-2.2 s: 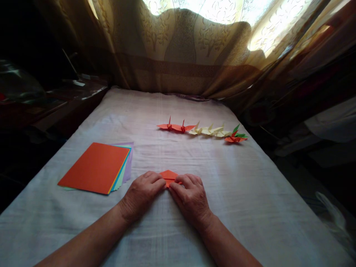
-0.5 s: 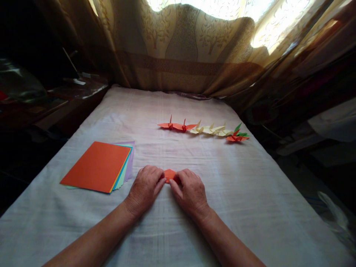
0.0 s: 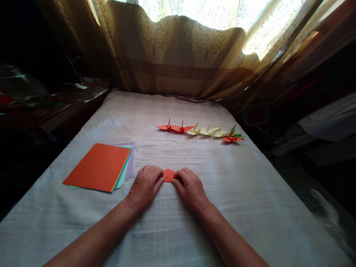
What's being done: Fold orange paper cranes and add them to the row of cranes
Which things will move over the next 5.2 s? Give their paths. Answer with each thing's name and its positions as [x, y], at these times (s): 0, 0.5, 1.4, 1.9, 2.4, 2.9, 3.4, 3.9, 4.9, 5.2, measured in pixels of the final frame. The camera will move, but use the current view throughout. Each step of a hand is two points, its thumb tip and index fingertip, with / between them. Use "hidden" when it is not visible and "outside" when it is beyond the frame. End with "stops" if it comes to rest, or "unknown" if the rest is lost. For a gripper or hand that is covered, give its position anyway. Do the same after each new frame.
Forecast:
partly folded orange paper: [169, 175] [169, 175] [173, 177] [174, 180] [174, 181] [168, 185] [169, 182] stops
left hand: [162, 178]/[161, 180] [163, 178]/[161, 180] [165, 180]/[163, 184] [174, 188]/[173, 180] [169, 198]/[175, 183] [162, 190]/[166, 188] [166, 187]/[165, 189] [166, 186]/[163, 188] [166, 186]/[164, 189] [167, 185]/[166, 183]
right hand: [174, 179]/[175, 181] [175, 179]/[175, 182] [185, 179]/[180, 177] [186, 182]/[178, 175] [176, 185]/[173, 185] [172, 191]/[170, 190] [173, 184]/[173, 187] [174, 183]/[173, 185] [173, 183]/[174, 188] [172, 182]/[174, 188]

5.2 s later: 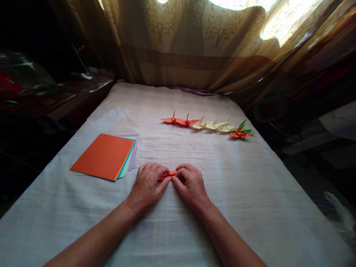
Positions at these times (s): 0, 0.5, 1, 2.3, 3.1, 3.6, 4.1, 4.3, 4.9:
left hand: [169, 177]/[168, 175] [168, 176]/[168, 176] [168, 176]/[167, 177] [172, 205]/[173, 178] [171, 179]/[173, 177] [162, 169]/[165, 159] [158, 192]/[164, 176] [158, 193]/[167, 179] [167, 180]/[175, 178]
right hand: [174, 175]/[176, 180] [178, 175]/[176, 178] [174, 183]/[172, 168] [177, 193]/[180, 172] [181, 187]/[179, 179] [184, 184]/[179, 178] [181, 182]/[172, 179] [176, 183]/[170, 179] [180, 186]/[171, 179]

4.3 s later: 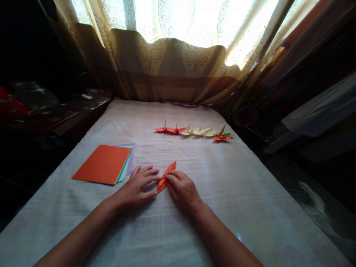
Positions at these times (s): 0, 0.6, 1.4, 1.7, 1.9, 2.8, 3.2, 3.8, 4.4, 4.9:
left hand: [154, 193]/[161, 180] [161, 181]/[169, 178] [168, 182]/[167, 176] [167, 183]/[168, 178] [163, 181]/[166, 178] [162, 182]/[164, 182] [162, 180]/[162, 181] [159, 177]/[158, 180] [160, 180]/[159, 181] [161, 180]/[160, 181]
right hand: [169, 182]/[164, 179] [173, 185]/[165, 178] [174, 179]/[169, 176] [177, 177]/[173, 174] [177, 177]/[173, 175] [168, 180]/[165, 178] [167, 177]/[168, 180] [167, 176]/[167, 178] [168, 177]/[169, 179] [166, 177]/[166, 177]

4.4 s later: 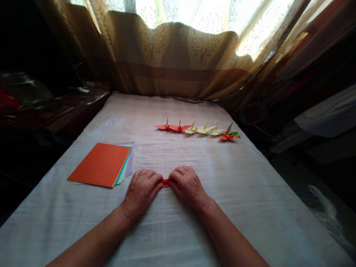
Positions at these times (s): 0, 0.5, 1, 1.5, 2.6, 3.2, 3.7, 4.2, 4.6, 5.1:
partly folded orange paper: [165, 183] [165, 182] [165, 182] [164, 178] [166, 176] [165, 177] [166, 178] [163, 176] [164, 178] [169, 177]
left hand: [161, 183]/[161, 183] [162, 183]/[161, 184] [160, 184]/[159, 184] [158, 178]/[159, 170] [163, 178]/[165, 176] [163, 177]/[163, 178] [158, 188]/[164, 179] [159, 196]/[164, 177] [153, 197]/[157, 178] [175, 190]/[175, 175]
right hand: [169, 179]/[171, 181] [167, 180]/[168, 180] [171, 178]/[171, 181] [172, 176]/[169, 171] [170, 175]/[169, 177] [168, 176]/[169, 177] [170, 182]/[168, 182] [160, 194]/[162, 174] [169, 189]/[174, 171] [173, 188]/[174, 171]

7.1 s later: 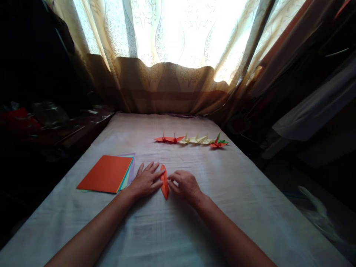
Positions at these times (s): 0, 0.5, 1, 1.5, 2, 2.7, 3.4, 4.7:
left hand: [161, 182]/[165, 170] [163, 187]/[165, 172] [161, 181]/[165, 172] [161, 181]/[165, 172] [161, 179]/[164, 172] [160, 177]/[165, 172] [160, 178]/[163, 172] [162, 177]/[161, 180]
right hand: [168, 182]/[167, 181] [166, 186]/[161, 186] [167, 185]/[160, 178] [166, 186]/[161, 179] [169, 187]/[164, 186] [171, 189]/[164, 182] [167, 183]/[163, 181] [168, 176]/[167, 177]

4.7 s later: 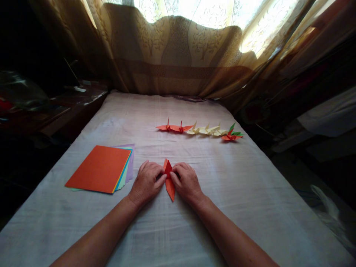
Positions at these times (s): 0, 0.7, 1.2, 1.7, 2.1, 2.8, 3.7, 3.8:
left hand: [166, 175]/[164, 178] [166, 175]/[168, 171] [167, 175]/[169, 170] [166, 175]/[170, 170] [166, 175]/[170, 170] [166, 174]/[166, 171] [167, 175]/[170, 168] [167, 174]/[170, 169]
right hand: [172, 173]/[172, 174] [173, 170]/[173, 173] [173, 171]/[173, 173] [173, 171]/[173, 171] [174, 171]/[172, 170] [172, 171]/[170, 170] stops

